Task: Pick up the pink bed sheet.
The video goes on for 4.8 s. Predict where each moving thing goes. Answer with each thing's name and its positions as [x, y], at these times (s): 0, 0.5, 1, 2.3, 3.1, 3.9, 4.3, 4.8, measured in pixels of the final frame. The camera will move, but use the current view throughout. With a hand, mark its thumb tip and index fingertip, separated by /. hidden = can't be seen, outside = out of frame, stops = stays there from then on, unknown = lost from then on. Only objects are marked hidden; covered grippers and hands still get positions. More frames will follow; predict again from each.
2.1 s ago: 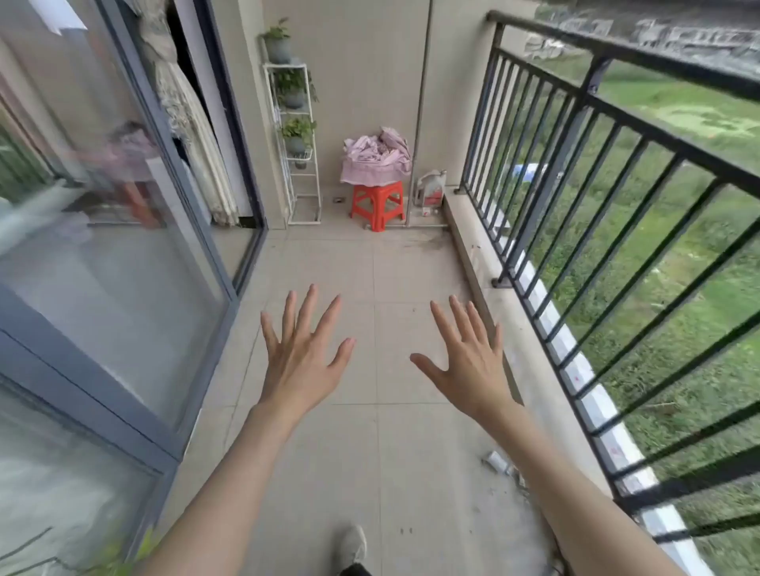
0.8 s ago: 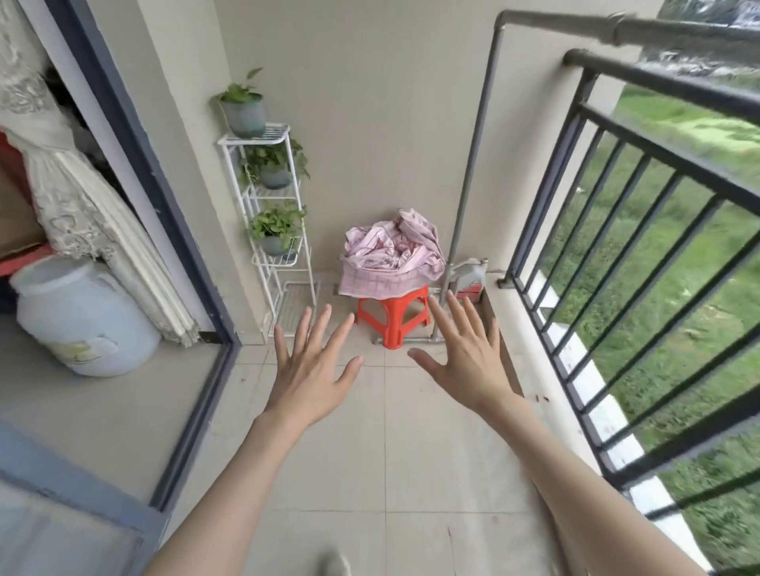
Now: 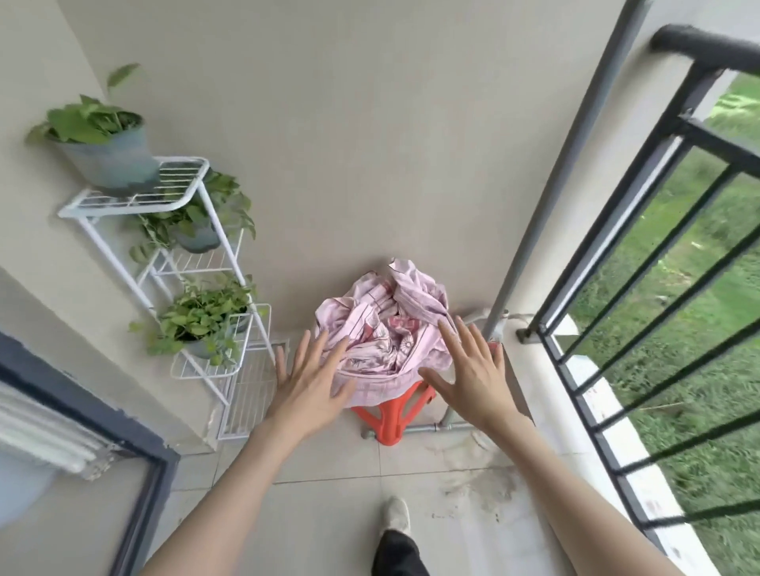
pink patterned bed sheet: [384, 333] [384, 333] [379, 331] [378, 315] [385, 264] [397, 219] [415, 151] [455, 35]
left hand: [356, 379]/[346, 331] [360, 298]/[351, 279] [373, 319]/[354, 313] [373, 316]/[350, 297] [374, 195]/[368, 175] [393, 149]/[384, 142] [426, 36]/[431, 41] outside
right hand: [418, 366]/[440, 316] [398, 291]/[408, 269] [397, 298]/[413, 279] [372, 314]/[370, 315] [421, 222]/[431, 243] [440, 171]/[427, 178] [446, 56]/[448, 71] outside

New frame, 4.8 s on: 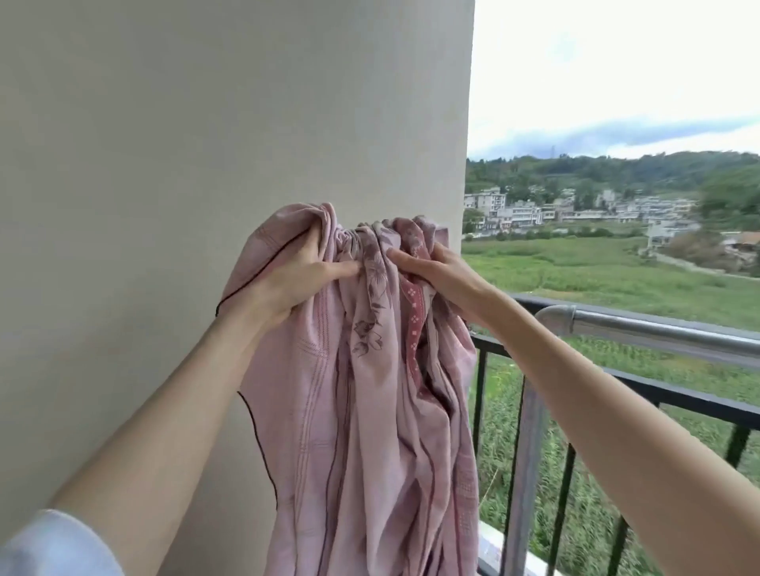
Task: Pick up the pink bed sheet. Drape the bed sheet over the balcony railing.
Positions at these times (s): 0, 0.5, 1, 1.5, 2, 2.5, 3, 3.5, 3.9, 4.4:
pink patterned bed sheet: [362, 398] [405, 412] [431, 374] [586, 387] outside outside [727, 471] outside outside outside
left hand: [369, 264]/[344, 213] [382, 301]/[377, 271] [449, 204]/[414, 197] [613, 237]/[583, 228] outside [708, 261]/[719, 280] [638, 294]/[631, 261] [585, 283]/[586, 271] [733, 342]/[696, 333] [708, 320]/[693, 309]
right hand: [386, 251]/[385, 251] [416, 268]/[423, 283] [482, 193]/[486, 209] [639, 243]/[676, 253] outside outside [677, 318]/[681, 284] outside outside outside

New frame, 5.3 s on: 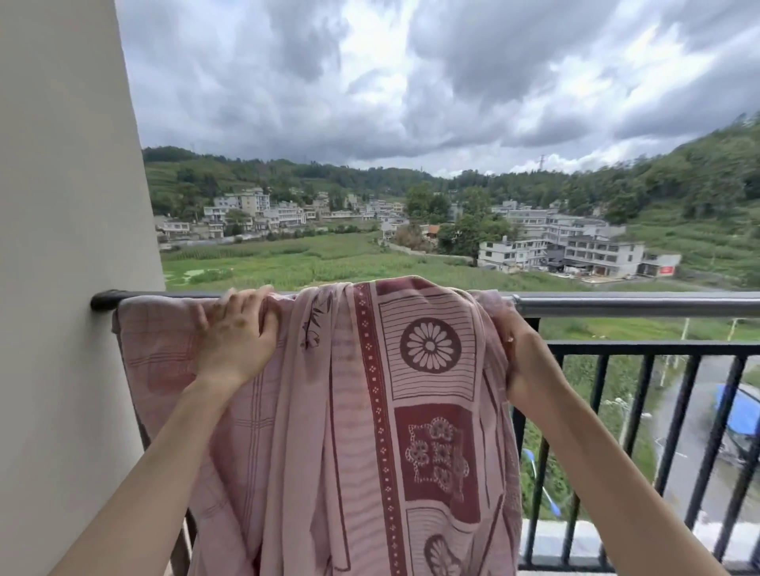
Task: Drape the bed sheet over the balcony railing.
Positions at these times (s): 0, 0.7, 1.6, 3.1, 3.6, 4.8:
pink patterned bed sheet: [338, 428] [334, 423] [341, 423] [397, 434] [407, 429] [530, 469]
left hand: [274, 306]/[269, 286] [509, 337]/[501, 326] [549, 298]/[498, 292] [566, 233]/[559, 243] [585, 250]/[579, 261] [749, 430]/[714, 416]
right hand: [497, 300]/[462, 307] [515, 300]/[497, 325] [479, 284]/[466, 279] [524, 256]/[516, 267] [539, 283]/[546, 286] outside/[729, 367]

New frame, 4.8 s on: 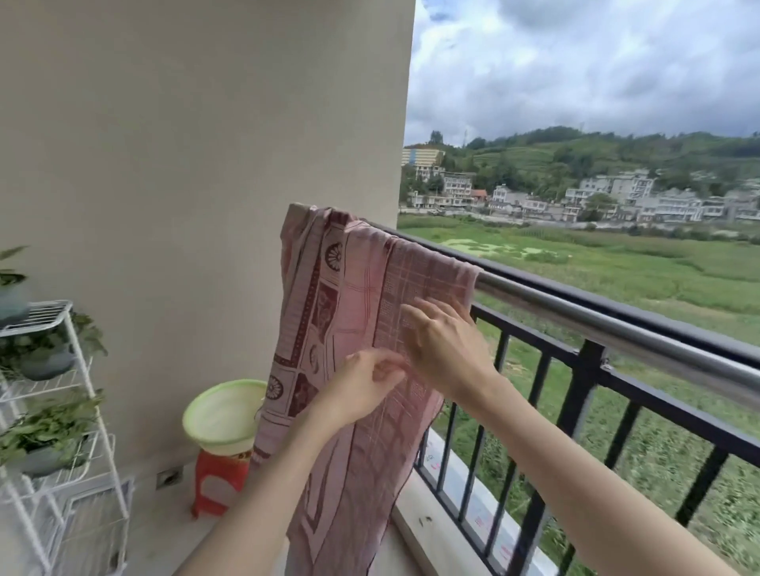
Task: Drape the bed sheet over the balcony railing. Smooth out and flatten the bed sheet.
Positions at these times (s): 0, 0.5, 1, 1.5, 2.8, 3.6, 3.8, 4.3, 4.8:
pink patterned bed sheet: [362, 356] [362, 356] [362, 356] [314, 375] [318, 331] [247, 252] [247, 252] [257, 240] [294, 263]
left hand: [401, 366]/[406, 354] [214, 390]/[215, 364] [202, 383]/[209, 371] [233, 386]/[239, 379] [261, 336]/[269, 333] [280, 229]/[284, 219] [286, 218]/[291, 214] [293, 215]/[293, 201] [342, 236]/[354, 213]
right hand: [405, 322]/[400, 304] [249, 374]/[257, 342] [236, 383]/[241, 369] [259, 392]/[260, 382] [269, 353]/[281, 341] [281, 240]/[285, 221] [300, 228]/[306, 209] [307, 221]/[321, 211] [358, 243]/[372, 227]

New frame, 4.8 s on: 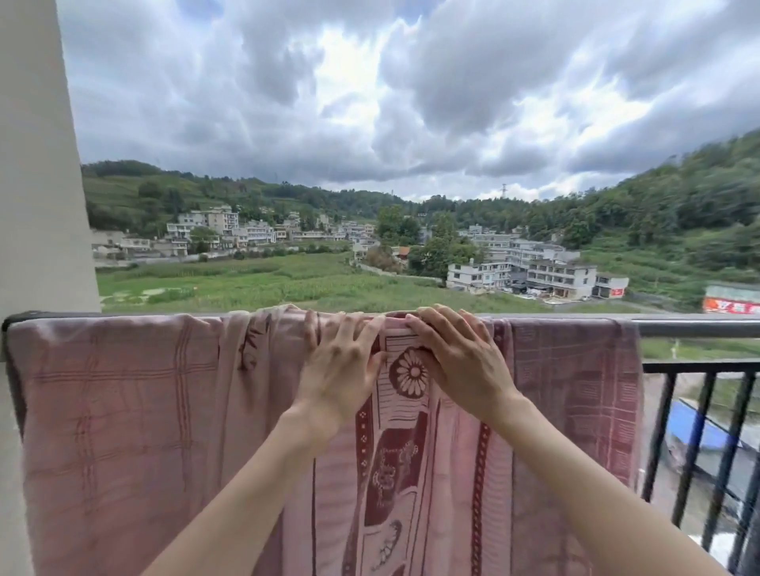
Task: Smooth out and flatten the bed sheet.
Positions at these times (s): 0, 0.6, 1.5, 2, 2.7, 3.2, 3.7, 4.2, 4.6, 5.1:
pink patterned bed sheet: [338, 445] [493, 427] outside outside outside outside outside outside outside outside
left hand: [385, 347]/[381, 306] [633, 371]/[617, 339] outside/[734, 322] outside outside outside outside outside outside outside
right hand: [419, 348]/[414, 318] [684, 357]/[667, 323] [753, 309]/[739, 314] outside outside outside outside outside outside outside

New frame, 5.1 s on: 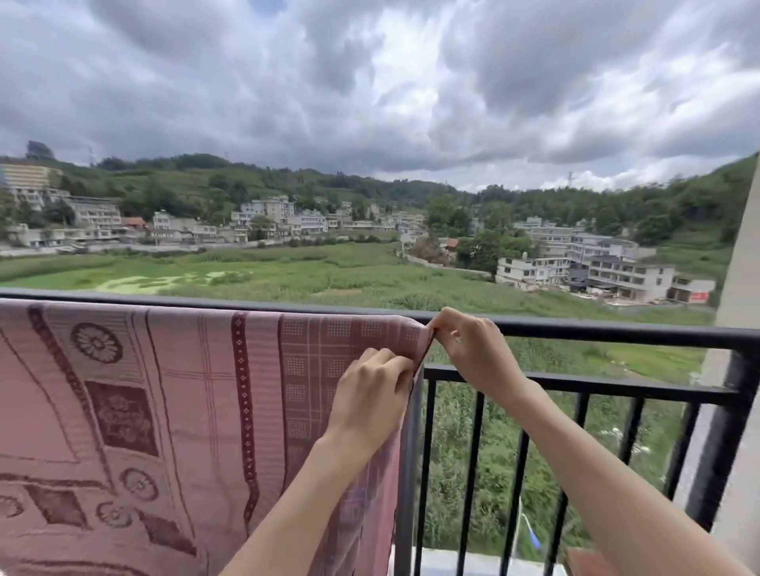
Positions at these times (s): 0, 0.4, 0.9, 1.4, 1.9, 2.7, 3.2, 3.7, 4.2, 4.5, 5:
pink patterned bed sheet: [196, 433] [170, 445] [170, 445] [170, 445] [170, 445] [170, 445] outside outside outside outside outside
left hand: [408, 369]/[413, 362] [324, 374]/[326, 339] outside outside outside outside outside outside outside outside outside
right hand: [435, 332]/[428, 332] [345, 354]/[342, 318] outside outside outside outside outside outside outside outside outside

